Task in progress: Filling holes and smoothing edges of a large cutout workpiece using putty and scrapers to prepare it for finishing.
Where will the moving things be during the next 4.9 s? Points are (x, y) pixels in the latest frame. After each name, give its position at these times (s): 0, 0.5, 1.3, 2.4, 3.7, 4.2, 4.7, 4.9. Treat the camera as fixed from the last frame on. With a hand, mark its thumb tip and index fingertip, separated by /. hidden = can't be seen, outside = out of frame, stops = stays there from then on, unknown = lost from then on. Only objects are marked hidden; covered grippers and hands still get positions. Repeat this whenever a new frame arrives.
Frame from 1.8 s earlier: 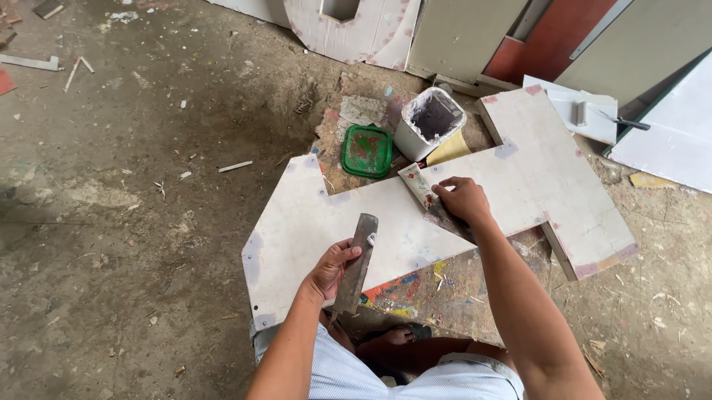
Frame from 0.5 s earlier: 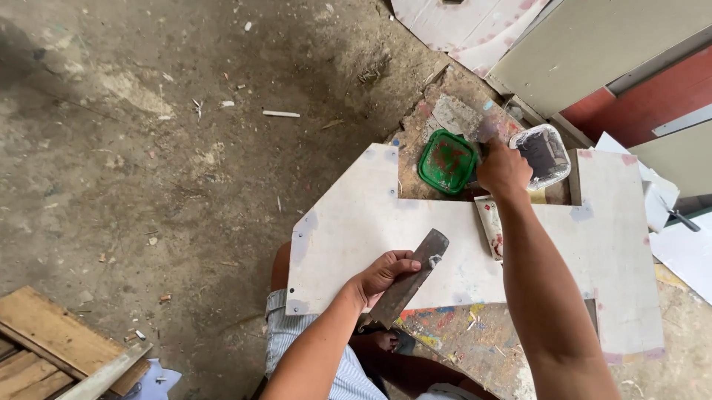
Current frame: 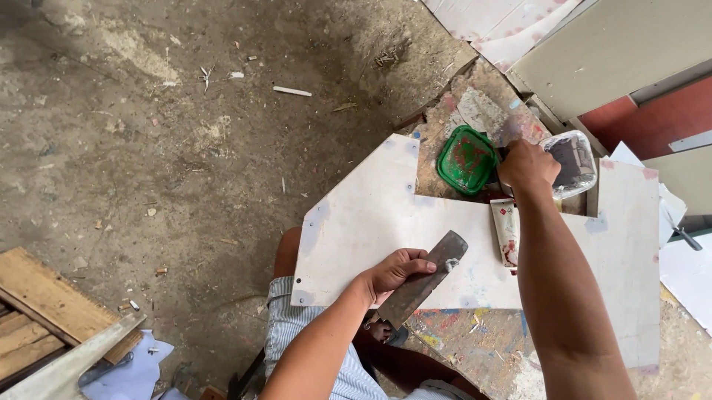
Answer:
long narrow metal scraper: (423, 279) (425, 282) (460, 257) (469, 218) (469, 223) (471, 221) (465, 228) (465, 227)
wide dark metal scraper: hidden (509, 177) (512, 179) (510, 173) (475, 155) (478, 150) (466, 159) (465, 160)
left hand: (437, 270)/(426, 271) (437, 270)/(425, 272) (471, 250)/(462, 253) (481, 207)/(464, 205) (479, 206)/(463, 212) (480, 207)/(463, 208) (478, 208)/(463, 215) (479, 209)/(464, 216)
right hand: (513, 164)/(511, 159) (516, 163)/(518, 155) (514, 157)/(520, 146) (515, 150)/(512, 143) (475, 161)/(470, 153) (483, 153)/(479, 145) (474, 162)/(465, 153) (472, 163)/(465, 155)

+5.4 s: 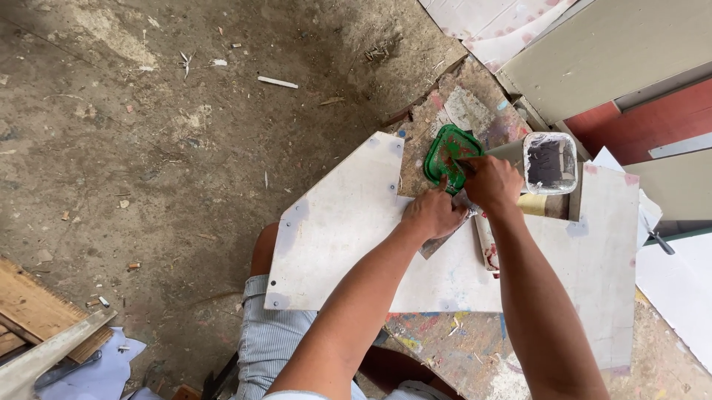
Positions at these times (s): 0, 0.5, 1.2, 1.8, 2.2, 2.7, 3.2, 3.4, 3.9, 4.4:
long narrow metal scraper: (447, 228) (448, 227) (446, 223) (426, 352) outside outside (467, 379) (463, 377) (466, 386) (454, 382)
wide dark metal scraper: (463, 168) (459, 171) (549, 244) (486, 395) outside outside outside outside outside outside
left hand: (463, 210)/(447, 215) (463, 211)/(446, 215) (464, 217)/(446, 212) (436, 324)/(432, 332) (474, 379)/(467, 389) (480, 390)/outside (450, 362)/(443, 361) (443, 362)/(440, 362) outside/(463, 393) outside/(466, 390)
right hand: (468, 174)/(461, 162) (464, 171)/(456, 160) (548, 231)/(557, 216) (509, 393)/(497, 381) outside/(530, 394) outside/(507, 397) outside outside outside outside

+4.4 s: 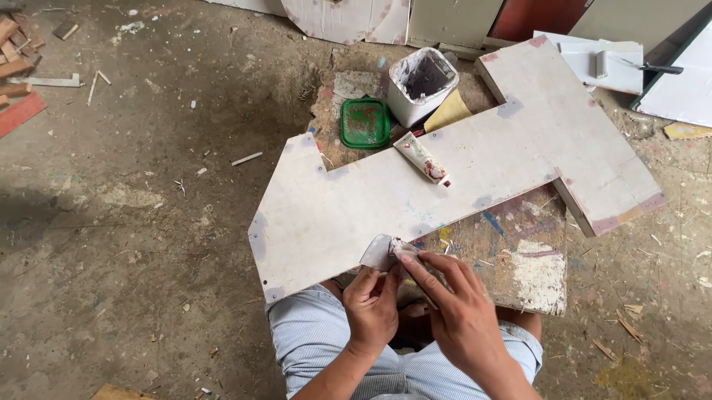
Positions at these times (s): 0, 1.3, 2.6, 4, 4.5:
long narrow metal scraper: (386, 257) (385, 253) (415, 300) (412, 321) (420, 272)
wide dark metal scraper: (416, 272) (411, 271) (459, 253) (479, 273) (465, 263)
left hand: (400, 272)/(398, 257) (400, 270)/(400, 258) (398, 283)/(407, 262) (418, 296)/(432, 292) (411, 259)/(415, 256)
right hand: (432, 295)/(407, 254) (433, 293)/(402, 255) (473, 284)/(436, 265) (491, 255)/(495, 235) (470, 266)/(462, 238)

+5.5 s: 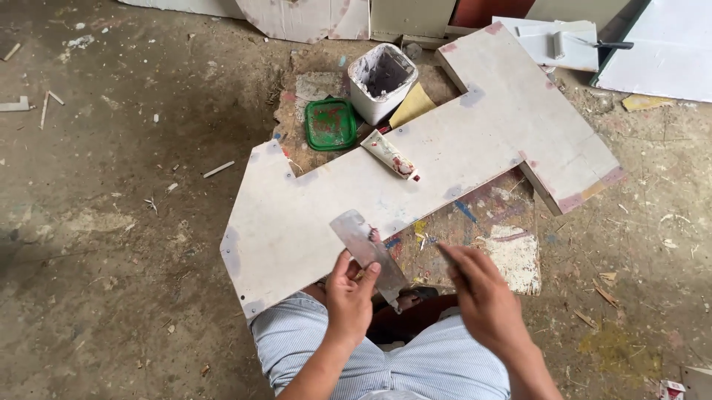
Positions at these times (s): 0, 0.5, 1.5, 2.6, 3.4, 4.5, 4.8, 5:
long narrow metal scraper: (369, 256) (384, 256) (384, 245) (374, 249) (385, 267) (411, 291) (405, 282) (404, 273)
wide dark metal scraper: (454, 263) (411, 265) (408, 260) (396, 266) (447, 235) (455, 266) (480, 247) (451, 264)
left hand: (377, 267)/(366, 248) (394, 275)/(389, 252) (390, 268)/(388, 247) (389, 271)/(384, 245) (383, 277)/(383, 241) (417, 296)/(421, 264) (403, 275)/(409, 257) (401, 266)/(386, 277)
right hand: (451, 275)/(444, 244) (423, 283)/(404, 249) (417, 277)/(402, 245) (409, 289)/(389, 255) (456, 262)/(440, 244) (472, 247)/(468, 243) (513, 246)/(514, 222) (457, 267)/(443, 245)

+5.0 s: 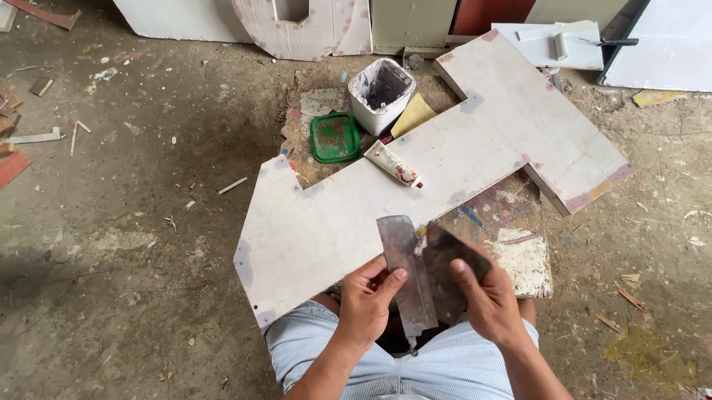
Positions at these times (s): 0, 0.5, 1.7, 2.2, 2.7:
long narrow metal scraper: (407, 277) (397, 259) (398, 256) (387, 259) (403, 264)
wide dark metal scraper: (454, 267) (417, 266) (419, 256) (427, 235) (447, 225)
left hand: (405, 269)/(391, 281) (398, 265)/(401, 264) (396, 259)/(399, 249) (386, 257)/(390, 250) (391, 254)/(400, 240)
right hand: (460, 269)/(447, 248) (439, 283)/(422, 255) (431, 272)/(413, 240) (444, 264)/(416, 243) (460, 260)/(426, 245)

